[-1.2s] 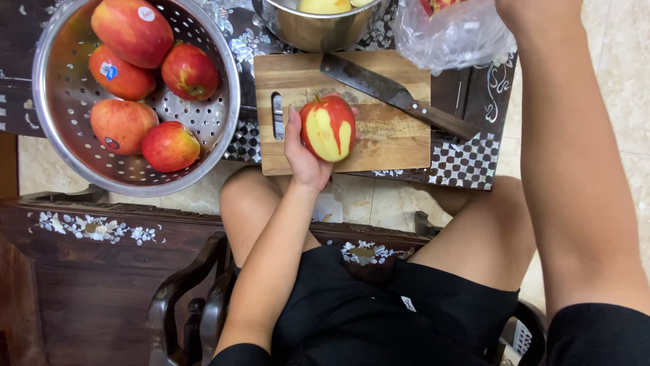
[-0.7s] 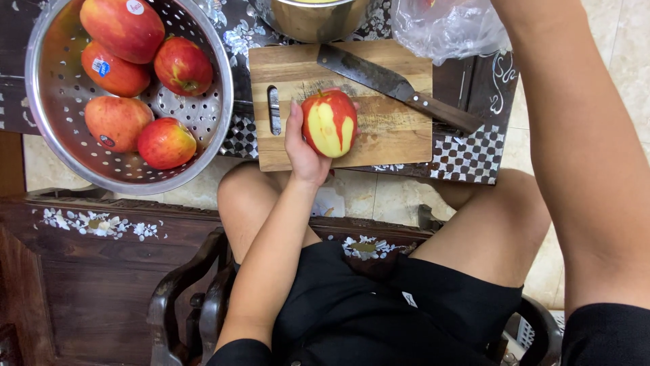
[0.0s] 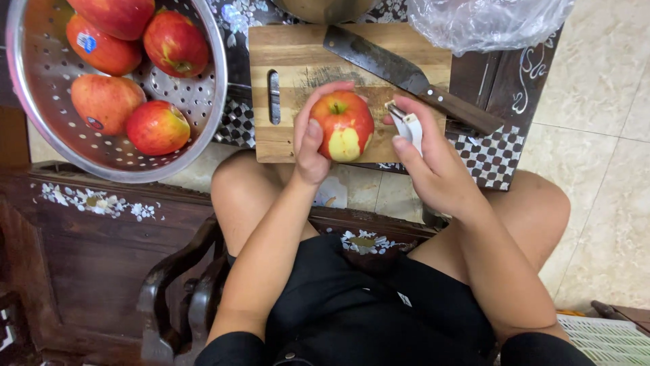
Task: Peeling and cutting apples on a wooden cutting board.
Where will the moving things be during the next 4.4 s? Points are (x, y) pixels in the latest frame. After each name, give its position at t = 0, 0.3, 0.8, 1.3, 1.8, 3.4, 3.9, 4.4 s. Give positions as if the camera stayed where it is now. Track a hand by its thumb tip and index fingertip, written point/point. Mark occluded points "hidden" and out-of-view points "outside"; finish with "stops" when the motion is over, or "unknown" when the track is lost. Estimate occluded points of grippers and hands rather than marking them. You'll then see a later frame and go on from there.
partly peeled red apple: (341, 126) (322, 116) (339, 126) (341, 127) (329, 116) (333, 106) (334, 96) (325, 90)
white vegetable peeler: (406, 126) (401, 120) (389, 129) (377, 138) (367, 138) (463, 79) hidden hidden
strip of red apple peel: hidden hidden hidden hidden (362, 125) (396, 101) hidden hidden
left hand: (313, 125)/(345, 84) (280, 101)/(336, 87) (318, 123)/(347, 87) (328, 126)/(343, 94) (297, 108)/(329, 86) (281, 98)/(336, 75) (292, 74)/(341, 58) (280, 71)/(333, 47)
right hand: (402, 137)/(399, 99) (399, 130)/(395, 92) (388, 149)/(402, 90) (373, 155)/(389, 97) (364, 153)/(385, 98) (399, 99)/(434, 79) unknown

